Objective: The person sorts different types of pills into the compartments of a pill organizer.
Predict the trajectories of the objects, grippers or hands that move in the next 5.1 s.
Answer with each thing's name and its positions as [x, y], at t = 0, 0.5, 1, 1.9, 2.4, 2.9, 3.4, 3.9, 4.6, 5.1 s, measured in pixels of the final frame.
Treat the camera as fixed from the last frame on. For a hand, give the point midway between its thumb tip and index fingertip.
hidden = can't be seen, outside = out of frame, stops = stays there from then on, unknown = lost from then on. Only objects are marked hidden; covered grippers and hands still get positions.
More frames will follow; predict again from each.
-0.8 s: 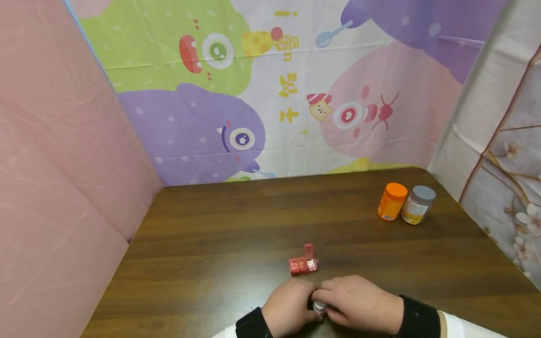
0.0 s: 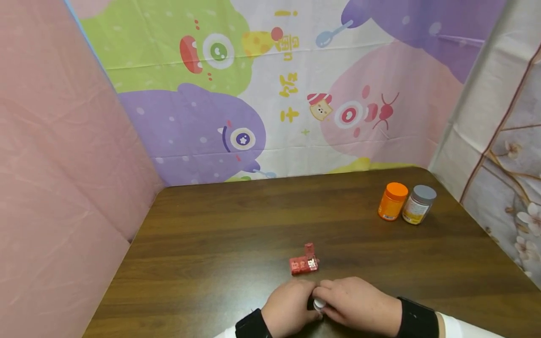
small white pill bottle: [320, 305] [352, 273] [431, 238] [444, 218] stops
left hand: [315, 299] [301, 282] [282, 273] [279, 276] [281, 270] [292, 265] stops
right hand: [314, 299] [344, 265] [418, 232] [437, 211] [398, 222] [318, 239] [306, 247] [308, 256] stops

